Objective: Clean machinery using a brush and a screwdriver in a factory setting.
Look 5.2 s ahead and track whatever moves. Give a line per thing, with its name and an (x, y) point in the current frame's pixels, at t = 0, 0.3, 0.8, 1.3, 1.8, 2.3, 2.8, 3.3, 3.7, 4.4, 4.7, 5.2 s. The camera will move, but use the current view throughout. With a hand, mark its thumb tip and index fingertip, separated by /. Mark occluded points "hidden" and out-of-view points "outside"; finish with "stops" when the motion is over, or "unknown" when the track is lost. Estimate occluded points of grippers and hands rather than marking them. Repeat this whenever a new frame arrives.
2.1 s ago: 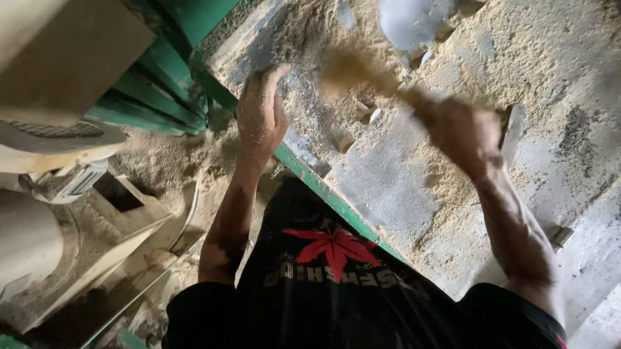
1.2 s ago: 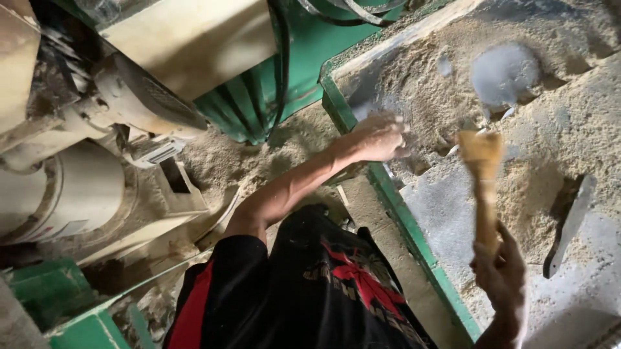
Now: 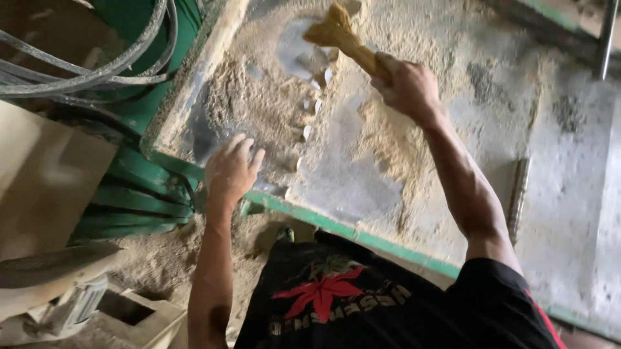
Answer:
straw hand brush: (354, 48) (295, 60) (372, 5) (286, 25) (265, 53) outside outside outside outside outside outside outside
left hand: (262, 153)/(249, 140) (258, 148)/(243, 137) (259, 145)/(246, 136) (258, 148)/(247, 138) (260, 148)/(248, 139) (259, 146)/(246, 137) (254, 140)/(241, 128) (260, 147)/(247, 136) (256, 145)/(244, 133) (259, 136)/(247, 123) (291, 64)/(279, 51) (315, 30)/(300, 7)
right hand: (373, 79)/(375, 62) (334, 85)/(324, 60) (388, 28)/(384, 16) (319, 44)/(294, 44) (314, 54)/(302, 46) outside outside outside (343, 13)/(344, 10) outside outside outside

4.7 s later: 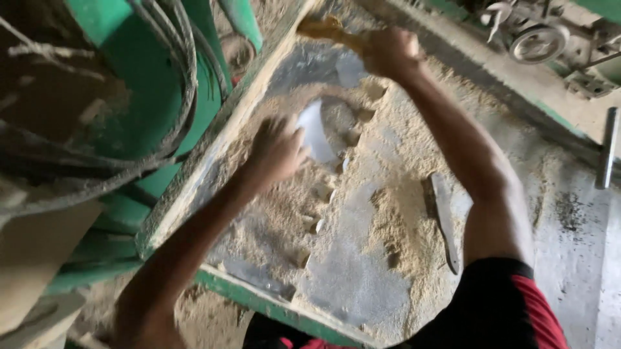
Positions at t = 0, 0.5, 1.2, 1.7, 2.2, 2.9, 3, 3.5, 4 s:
straw hand brush: (340, 36) (346, 31) (330, 43) (356, 67) (363, 69) (406, 133) (416, 139) (438, 70) (443, 87)
left hand: (311, 147)/(300, 130) (336, 106)/(324, 82) (333, 124)/(311, 90) (328, 125)/(314, 93) (328, 123)/(316, 89) (365, 108)/(367, 72) (399, 109)/(406, 81) (406, 88)/(405, 85) (332, 122)/(315, 83)
right hand: (363, 54)/(362, 59) (356, 57)/(357, 59) (347, 63)/(336, 60) (360, 79)/(347, 77) (352, 80)/(348, 77) (428, 147)/(411, 125) (436, 147)/(415, 122) (400, 74)/(399, 64) (422, 82)/(424, 83)

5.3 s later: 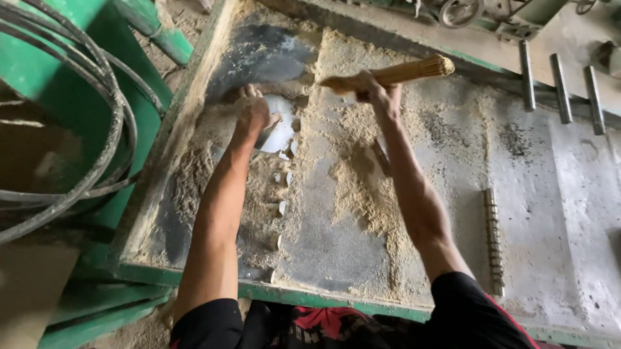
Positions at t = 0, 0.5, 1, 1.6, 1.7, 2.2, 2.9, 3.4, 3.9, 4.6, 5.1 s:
straw hand brush: (386, 77) (404, 97) (443, 93) outside (270, 5) (384, 17) (423, 41) (372, 52) (398, 183) (367, 207) (374, 213)
left hand: (282, 116)/(255, 87) (282, 111)/(258, 87) (285, 87)/(273, 74) (284, 99)/(270, 81) (284, 97)/(270, 79) (288, 99)/(274, 81) (287, 98)/(274, 79) (286, 99)/(275, 81) (307, 91)/(301, 80) (383, 211)/(407, 201) (377, 208)/(397, 202)
right hand: (361, 73)/(357, 74) (376, 93)/(373, 94) (420, 81)/(429, 79) outside outside outside (413, 32)/(420, 25) (369, 47)/(377, 38) (410, 199)/(406, 179) (385, 241)/(397, 211) outside

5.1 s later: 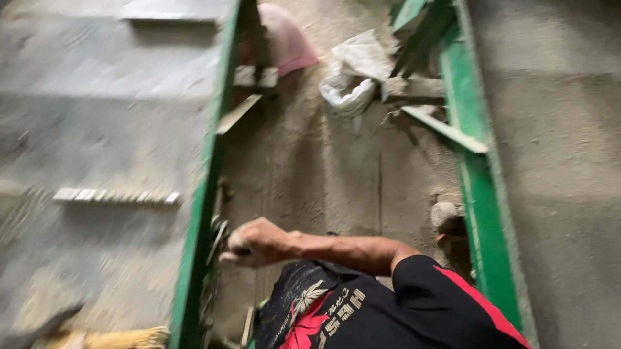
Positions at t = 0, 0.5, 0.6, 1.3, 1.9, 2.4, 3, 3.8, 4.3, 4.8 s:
left hand: (106, 335)/(95, 312) (273, 177)/(269, 173) (301, 116)/(298, 111) outside outside outside outside outside outside outside
right hand: (225, 259)/(243, 249) (299, 156)/(305, 157) (315, 110)/(311, 108) outside outside outside outside outside outside outside

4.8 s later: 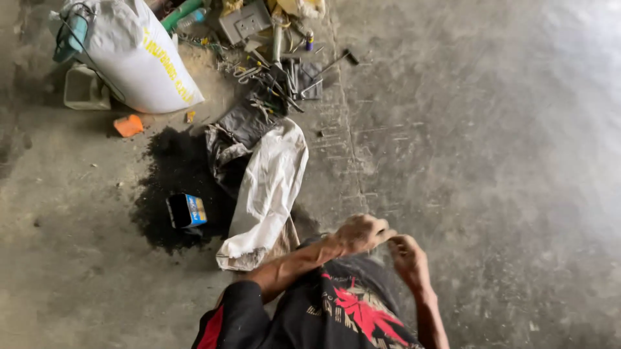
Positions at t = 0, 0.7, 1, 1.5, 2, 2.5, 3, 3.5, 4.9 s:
left hand: (391, 238)/(385, 235) (375, 81)/(371, 72) (370, 50)/(366, 45) (334, 16)/(322, 7) outside outside outside outside (276, 13)/(278, 19)
right hand: (391, 247)/(392, 242) (399, 73)/(395, 71) (376, 24)/(372, 23) outside outside outside outside outside (277, 8)/(276, 7)

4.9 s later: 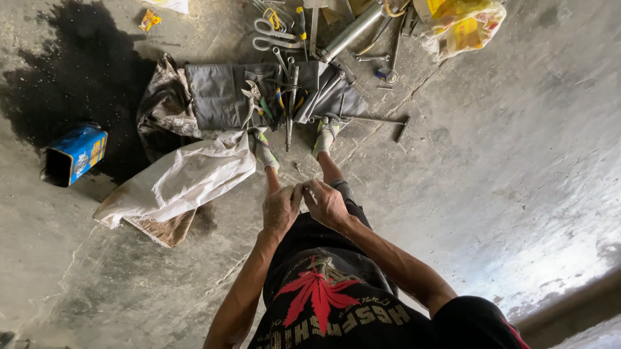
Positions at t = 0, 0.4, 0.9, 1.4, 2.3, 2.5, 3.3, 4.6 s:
green and yellow screwdriver: (265, 107) (265, 107) (265, 107) (265, 107) (281, 111) (279, 119) (256, 278) outside
left hand: (301, 189)/(295, 196) (309, 175)/(303, 173) (302, 170)/(297, 161) (269, 124)/(269, 125) (292, 121)/(287, 118) (283, 132)/(289, 139) (231, 286)/(232, 274) outside
right hand: (305, 193)/(306, 187) (310, 172)/(309, 168) (302, 165)/(301, 159) (270, 134)/(268, 130) (288, 131)/(287, 130) (290, 149)/(290, 142) (263, 303)/(260, 284) outside

